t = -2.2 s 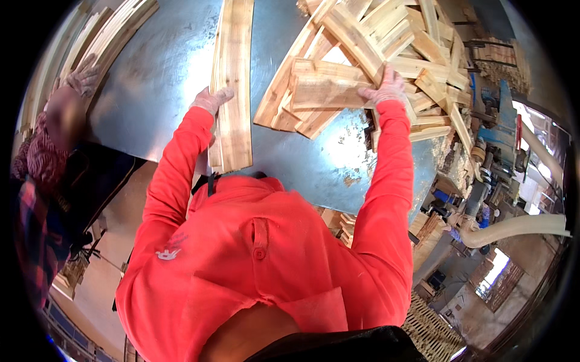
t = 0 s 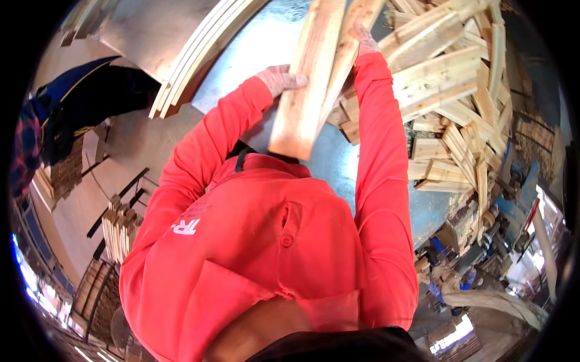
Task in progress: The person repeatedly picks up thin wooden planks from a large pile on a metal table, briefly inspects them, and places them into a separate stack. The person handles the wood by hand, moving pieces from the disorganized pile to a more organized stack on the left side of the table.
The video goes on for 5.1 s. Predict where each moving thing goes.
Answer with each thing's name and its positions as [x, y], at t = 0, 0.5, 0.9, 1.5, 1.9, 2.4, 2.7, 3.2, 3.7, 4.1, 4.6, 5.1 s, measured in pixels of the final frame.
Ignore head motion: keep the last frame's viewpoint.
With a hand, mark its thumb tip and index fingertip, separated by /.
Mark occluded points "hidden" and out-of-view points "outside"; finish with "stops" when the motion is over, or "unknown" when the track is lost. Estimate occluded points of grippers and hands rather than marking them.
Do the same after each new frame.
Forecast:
bundle of wooden planks: [199, 50] [199, 50] [229, 16] outside outside outside outside outside outside hidden hidden hidden
pair of pale wooden planks: [313, 72] [261, 38] [238, 27] [226, 20] [226, 20] hidden hidden hidden hidden hidden hidden hidden
pale wooden planks: hidden hidden [370, 63] [381, 56] [345, 50] [341, 61] [301, 34] [281, 28] [281, 28] [281, 21] [284, 26] [262, 19]
pale wooden plank: [430, 81] [430, 81] [429, 89] [425, 105] [419, 93] [410, 65] [385, 71] [379, 31] outside outside stops
streaked wooden plank: hidden hidden hidden hidden hidden [419, 96] [419, 96] [419, 96] [419, 96] [421, 89] [303, 46] [272, 29]
left hand: [307, 86]/[304, 76] [241, 83]/[229, 57] [201, 68]/[177, 37] [328, 111]/[328, 66] [309, 79]/[323, 79] [319, 95]/[312, 86] [266, 83]/[256, 73] [275, 31]/outside [185, 41]/[169, 29] [249, 68]/[240, 44] [275, 73]/[252, 45] [224, 89]/[211, 51]
right hand: [358, 22]/[350, 21] [319, 33]/[370, 30] [377, 88]/[419, 97] [402, 115]/[408, 110] [394, 98]/[403, 105] [351, 83]/[395, 93] [357, 85]/[350, 71] [373, 60]/[357, 36] [446, 75]/[465, 67] [409, 82]/[434, 81] [290, 29]/[298, 34] [415, 57]/[423, 41]

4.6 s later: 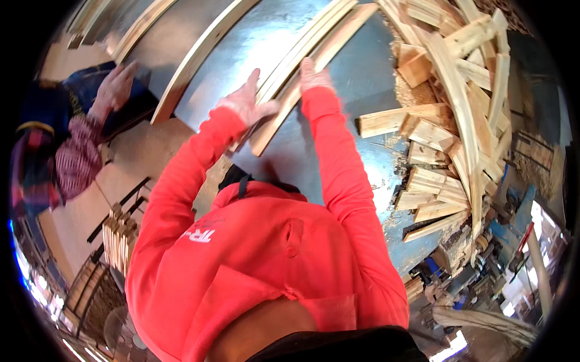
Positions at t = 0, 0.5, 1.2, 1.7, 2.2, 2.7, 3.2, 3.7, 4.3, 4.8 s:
pale wooden planks: [290, 59] [269, 49] [262, 55] [262, 55] [262, 55] [262, 55] hidden hidden hidden hidden
streaked wooden plank: [308, 77] [279, 57] [276, 67] [276, 67] [276, 67] hidden hidden hidden hidden hidden
pale wooden plank: hidden [396, 31] [349, 100] [331, 94] [311, 88] [275, 71] [220, 65] stops
thin wooden plank: hidden hidden [425, 165] [335, 103] [314, 92] [277, 74] [217, 69] stops
thin wooden plank: hidden hidden hidden hidden [390, 125] [287, 81] [307, 91] stops
wide wooden plank: hidden hidden hidden hidden hidden [440, 175] [407, 153] [407, 126] [401, 123] [391, 112]
pale knotty plank: hidden hidden hidden hidden hidden hidden hidden [455, 184] [403, 153] [398, 138]
left hand: [279, 109]/[257, 75] [228, 120]/[216, 80] [327, 133]/[326, 119] [310, 144]/[310, 124] [296, 129]/[281, 105] [256, 117]/[244, 90] [335, 158]/[340, 132] [360, 159]/[355, 146] [354, 156]/[353, 129] [333, 152]/[336, 128]
right hand: [296, 61]/[304, 64] [419, 93]/[429, 74] [415, 152]/[435, 165] [454, 135]/[486, 133] [383, 117]/[381, 121] [414, 147]/[443, 165] [403, 148]/[411, 135] [457, 166]/[456, 195] [380, 151]/[382, 138] [400, 156]/[427, 170]

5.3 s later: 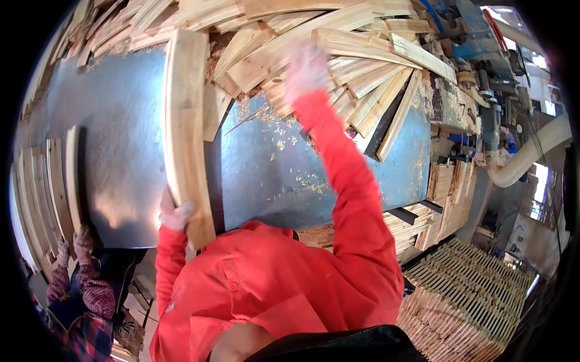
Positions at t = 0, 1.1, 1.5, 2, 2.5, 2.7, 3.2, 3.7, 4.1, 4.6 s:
wide wooden plank: [170, 136] [113, 172] [112, 173] [106, 168] [106, 168] [106, 168] [106, 168] [106, 168] hidden hidden
pale knotty plank: hidden [114, 172] [117, 170] [113, 166] [103, 156] [103, 156] [103, 156] hidden hidden hidden
tan wooden plank: [188, 136] [127, 164] [126, 167] [119, 165] [119, 165] [119, 165] [119, 165] [119, 165] hidden hidden
tan wooden plank: hidden hidden hidden hidden [257, 47] [261, 80] [286, 79] [163, 135] [113, 152] [119, 189]
pale knotty plank: hidden hidden hidden [326, 85] [326, 85] [269, 127] [280, 133] [293, 139] [261, 108] [111, 34]
left hand: [190, 201]/[175, 178] [143, 222]/[121, 216] [143, 229]/[121, 223] [178, 157]/[166, 137] [155, 196]/[164, 190] [209, 166]/[191, 145] [245, 136]/[223, 118] [165, 205]/[164, 200] [129, 220]/[116, 220] [107, 106]/[102, 106]

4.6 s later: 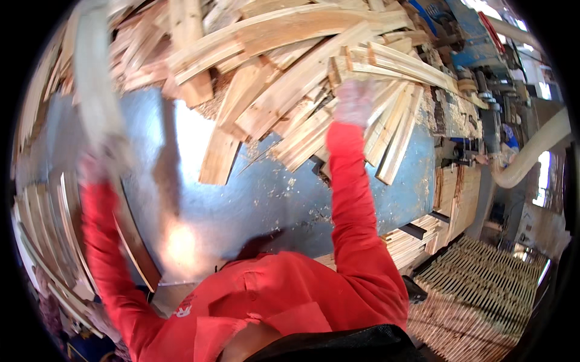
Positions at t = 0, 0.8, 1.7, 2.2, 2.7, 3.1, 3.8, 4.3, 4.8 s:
pale wooden planks: [322, 131] [354, 99] [237, 174] [159, 201] [112, 212] [121, 230] [121, 230] [121, 230] hidden
reddish wooden plank: hidden hidden [280, 165] [169, 191] [121, 206] [130, 225] [130, 225] [130, 225] hidden
streaked wooden plank: hidden hidden [319, 163] [320, 153] [287, 182] [194, 187] [146, 183] [126, 206] [124, 217]
golden wooden plank: hidden hidden hidden hidden hidden hidden [239, 75] [261, 124] [187, 153]
left hand: [107, 158]/[102, 157] [308, 170]/[295, 124] [238, 211]/[234, 195] [182, 245]/[173, 235] [153, 253]/[130, 248] [204, 241]/[197, 230] [178, 243]/[155, 236] [151, 261]/[130, 258] [200, 240]/[204, 234]
right hand: [356, 80]/[360, 80] [312, 125]/[349, 121] [257, 211]/[262, 191] [297, 154]/[343, 145] [288, 197]/[288, 161] [212, 186]/[244, 147] [272, 77]/[252, 51] [234, 70]/[231, 51] [188, 58]/[185, 51]

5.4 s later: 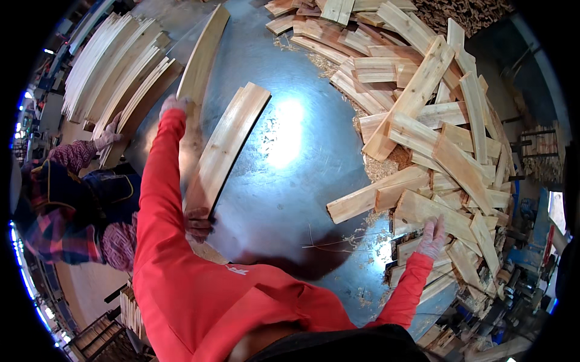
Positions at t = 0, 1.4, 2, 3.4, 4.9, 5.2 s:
wide wooden plank: [440, 217] [339, 215] [306, 200] [287, 189] [222, 181] [222, 181]
pale wooden plank: hidden [430, 163] [318, 211] [295, 195] [231, 185] [231, 185]
tan wooden planks: hidden hidden hidden [433, 269] [393, 215] [393, 242]
left hand: [193, 96]/[183, 97] [326, 245]/[327, 222] [311, 228]/[308, 217] [293, 220]/[274, 194] [322, 240]/[317, 225] [329, 273]/[339, 242]
right hand: [430, 224]/[442, 217] [442, 201]/[450, 192] [422, 212]/[444, 184] [416, 266]/[439, 269] [369, 246]/[369, 232] [391, 243]/[394, 237]

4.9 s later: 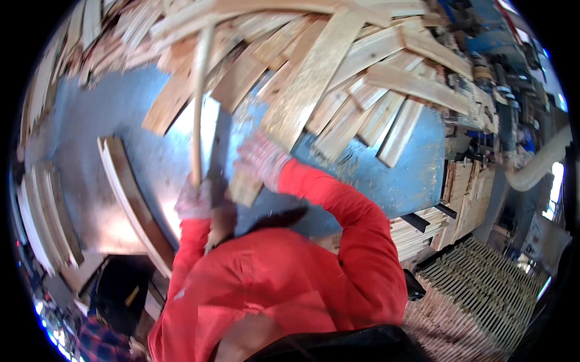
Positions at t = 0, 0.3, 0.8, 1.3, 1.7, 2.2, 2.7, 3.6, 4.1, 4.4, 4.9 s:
tan wooden planks: [199, 109] [238, 128] [224, 147] [125, 215] [143, 205] [132, 199] [119, 215] [99, 207] [109, 221] stops
rough yellowish plank: [304, 95] [302, 94] [349, 110] [230, 139] [276, 142] [213, 135] [140, 188] [108, 191] [115, 206] stops
pale wooden plank: hidden hidden hidden hidden hidden hidden hidden [373, 91] [224, 135] [197, 81] [205, 77]
grained wooden plank: hidden hidden hidden hidden hidden hidden hidden [337, 69] [312, 85] [290, 87] [231, 85]
left hand: [206, 181]/[195, 173] [259, 197]/[233, 165] [239, 174]/[214, 143] [161, 227]/[148, 216] [163, 231]/[147, 223] [162, 230]/[128, 228] [178, 232]/[143, 228] [136, 239]/[112, 237] [237, 161]/[239, 154] [213, 121]/[205, 117] [202, 151]/[189, 126]
right hand: [254, 145]/[249, 132] [275, 122]/[289, 113] [323, 142]/[342, 123] [252, 161]/[251, 140] [294, 136]/[266, 146] [267, 204]/[263, 173] [72, 89]/[78, 66] [355, 111]/[386, 93] [334, 74]/[327, 40] [287, 84]/[286, 76] [347, 46]/[358, 16]

